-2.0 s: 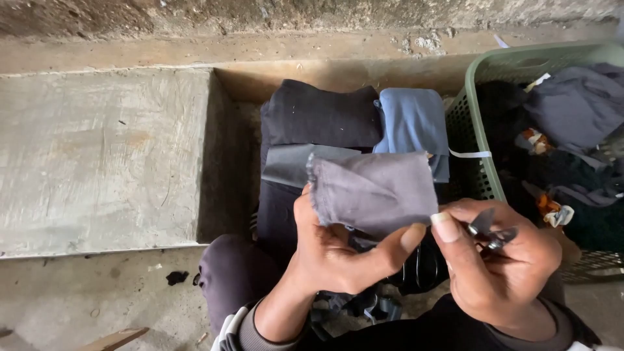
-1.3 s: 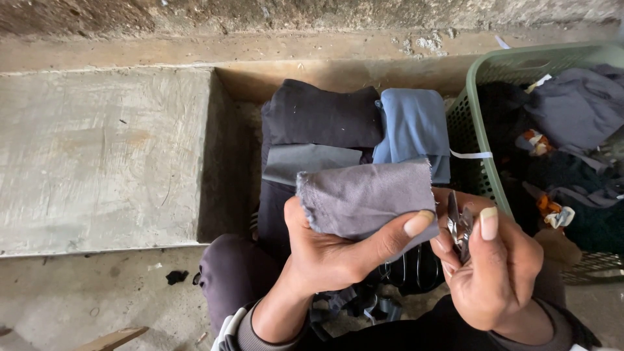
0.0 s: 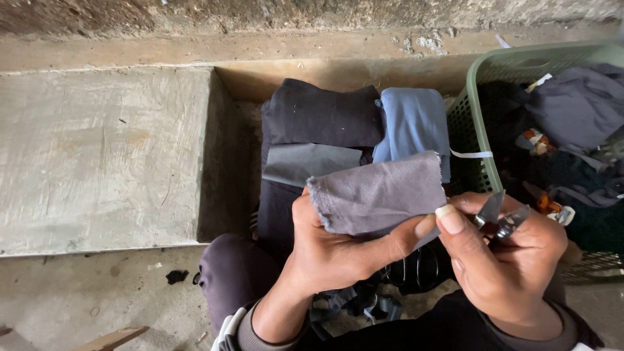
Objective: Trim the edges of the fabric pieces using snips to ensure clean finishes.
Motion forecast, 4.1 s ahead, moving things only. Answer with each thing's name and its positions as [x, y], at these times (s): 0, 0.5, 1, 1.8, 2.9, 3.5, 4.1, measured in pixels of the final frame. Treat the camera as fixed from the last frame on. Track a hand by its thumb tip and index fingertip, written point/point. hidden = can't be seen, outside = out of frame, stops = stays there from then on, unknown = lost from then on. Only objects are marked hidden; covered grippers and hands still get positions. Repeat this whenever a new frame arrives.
gray-purple fabric piece: [378, 195] [377, 195] [383, 197] [364, 194] [373, 199] [374, 199] [380, 200]
metal thread snips: [498, 221] [524, 202] [524, 204] [450, 230] [451, 222] [451, 220] [453, 213]
left hand: [431, 221]/[412, 210] [429, 221]/[397, 222] [430, 226]/[417, 199] [418, 228]/[393, 213] [426, 228]/[402, 214] [426, 229]/[405, 215] [429, 232]/[412, 207]
right hand: [447, 213]/[443, 209] [473, 199]/[460, 202] [468, 198]/[457, 196] [473, 230]/[466, 269] [463, 224]/[469, 274] [459, 223]/[467, 272] [467, 218]/[462, 275]

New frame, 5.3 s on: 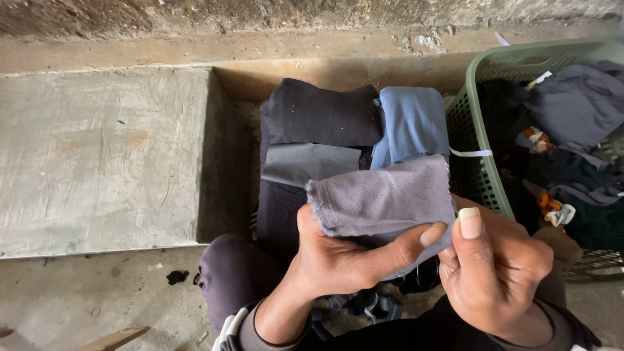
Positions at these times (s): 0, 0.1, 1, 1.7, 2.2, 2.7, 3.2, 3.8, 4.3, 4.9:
gray-purple fabric piece: [384, 200] [384, 200] [383, 189] [364, 192] [375, 192] [376, 192] [377, 191] [382, 191] stops
metal thread snips: hidden hidden [492, 216] [461, 216] [450, 217] [450, 217] [449, 218] [452, 214] hidden hidden
left hand: [434, 232]/[420, 205] [433, 231]/[417, 209] [423, 221]/[405, 213] [410, 213]/[392, 187] [423, 216]/[408, 189] [424, 215]/[409, 193] [429, 213]/[408, 203] [429, 215]/[410, 213] [434, 217]/[417, 224] [435, 216]/[416, 223]
right hand: [467, 215]/[456, 271] [468, 216]/[462, 272] [446, 209]/[451, 213] [487, 195]/[433, 226] [464, 208]/[460, 259] [466, 206]/[454, 262] [466, 207]/[447, 257] stops

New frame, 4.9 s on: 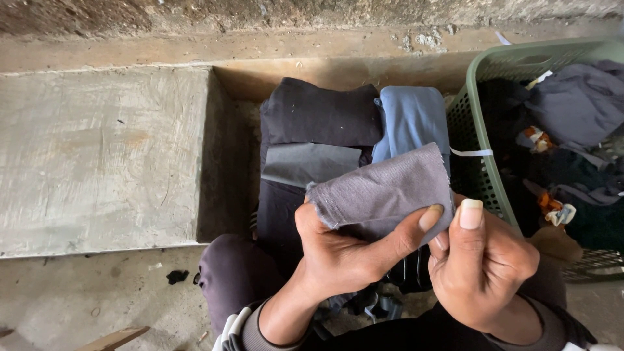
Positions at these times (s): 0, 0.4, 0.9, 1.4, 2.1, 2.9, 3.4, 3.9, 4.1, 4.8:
gray-purple fabric piece: [382, 192] [384, 193] [383, 192] [386, 192] [389, 193] [391, 194] [379, 186] [362, 184] [363, 187] [380, 192]
metal thread snips: hidden hidden hidden hidden hidden hidden [481, 216] [467, 228] [457, 216] [450, 220]
left hand: [435, 215]/[416, 222] [434, 216]/[420, 218] [433, 212]/[400, 236] [437, 213]/[425, 222] [436, 216]/[407, 230] [437, 217]/[413, 223] [429, 211]/[405, 215] [406, 207]/[390, 192] [412, 209]/[397, 182] [427, 216]/[412, 204]
right hand: [470, 207]/[445, 253] [471, 205]/[449, 257] [469, 205]/[443, 252] [472, 203]/[447, 252] [470, 202]/[444, 250] [475, 200]/[447, 249] [442, 205]/[443, 209] [428, 220]/[435, 223] [489, 220]/[439, 240] [466, 212]/[445, 263]

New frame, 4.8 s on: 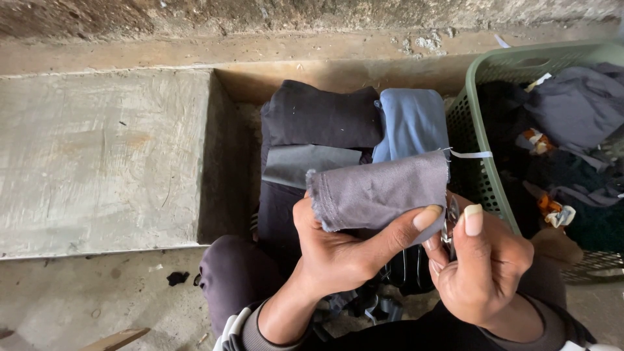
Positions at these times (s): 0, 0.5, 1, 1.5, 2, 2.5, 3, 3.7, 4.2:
gray-purple fabric piece: [380, 192] [384, 194] [386, 195] [389, 196] [382, 189] [361, 185] [348, 189] [368, 200] [370, 201]
metal thread snips: [450, 220] [450, 220] [452, 219] [458, 215] [466, 211] [465, 221] [457, 221] [450, 221] [451, 218]
left hand: [427, 217]/[413, 205] [430, 217]/[416, 202] [430, 219]/[415, 212] [436, 217]/[419, 213] [430, 212]/[412, 200] [406, 198]/[388, 214] [409, 202]/[398, 190] [424, 218]/[406, 208] [427, 218]/[409, 216]
right hand: [466, 213]/[445, 264] [466, 210]/[445, 259] [466, 211]/[445, 251] [469, 208]/[449, 253] [466, 229]/[446, 191] [424, 207]/[427, 216] [486, 223]/[448, 251] [462, 214]/[464, 265] [464, 214]/[461, 267]

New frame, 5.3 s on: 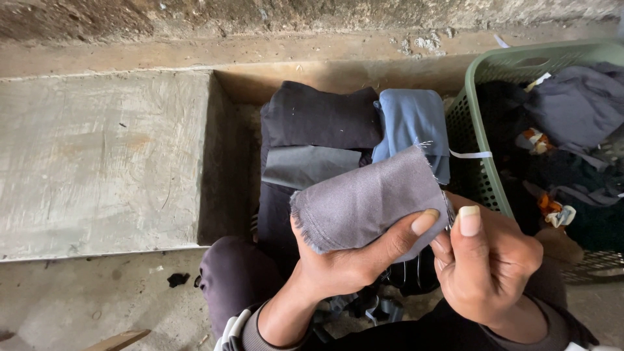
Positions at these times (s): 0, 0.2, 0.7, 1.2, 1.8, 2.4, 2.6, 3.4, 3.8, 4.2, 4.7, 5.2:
gray-purple fabric piece: [370, 201] [371, 202] [369, 203] [371, 202] [378, 205] [379, 205] [380, 205] [363, 198] [347, 192] [344, 192] [352, 194] [358, 195]
metal thread snips: [450, 215] [450, 215] [451, 212] [451, 210] [455, 210] [460, 213] [461, 217] [482, 214] [475, 232] [467, 242] [439, 223] [439, 223]
left hand: [427, 219]/[398, 230] [426, 218]/[410, 221] [424, 221]/[399, 233] [428, 218]/[395, 230] [427, 226]/[395, 233] [427, 232]/[401, 230] [425, 228]/[402, 230] [416, 216]/[400, 209] [399, 211]/[377, 201] [399, 205]/[382, 185] [408, 212]/[383, 191] [414, 217]/[381, 199]
right hand: [464, 213]/[452, 260] [464, 212]/[458, 263] [461, 211]/[458, 264] [464, 211]/[452, 259] [470, 209]/[455, 260] [475, 209]/[457, 260] [487, 219]/[451, 248] [430, 215]/[435, 199] [417, 221]/[429, 224] [409, 232]/[427, 231] [458, 218]/[418, 232] [458, 218]/[448, 265]

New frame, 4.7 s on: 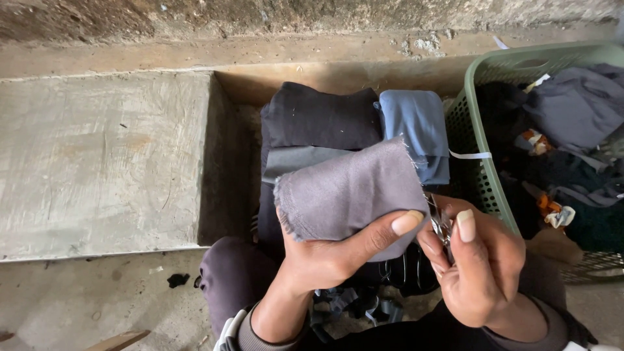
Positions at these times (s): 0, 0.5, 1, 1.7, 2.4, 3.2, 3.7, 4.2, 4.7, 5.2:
gray-purple fabric piece: [353, 195] [359, 196] [361, 197] [362, 197] [364, 196] [365, 196] [367, 198] [376, 200] [353, 193] [339, 189]
metal thread snips: [440, 224] [439, 223] [441, 223] [442, 221] [443, 222] [443, 222] [444, 223] [485, 220] [462, 218] [461, 228]
left hand: [408, 212]/[383, 192] [415, 218]/[381, 200] [417, 220]/[373, 222] [420, 218]/[380, 231] [421, 218]/[381, 224] [424, 216]/[391, 224] [428, 220]/[398, 231] [427, 223]/[411, 200] [409, 211]/[389, 184] [391, 204]/[375, 189]
right hand: [459, 219]/[418, 233] [458, 219]/[448, 266] [454, 216]/[455, 265] [456, 214]/[451, 265] [455, 217]/[446, 265] [457, 216]/[443, 264] [458, 213]/[451, 264] [439, 211]/[444, 214] [421, 221]/[433, 226] [407, 227]/[425, 228]

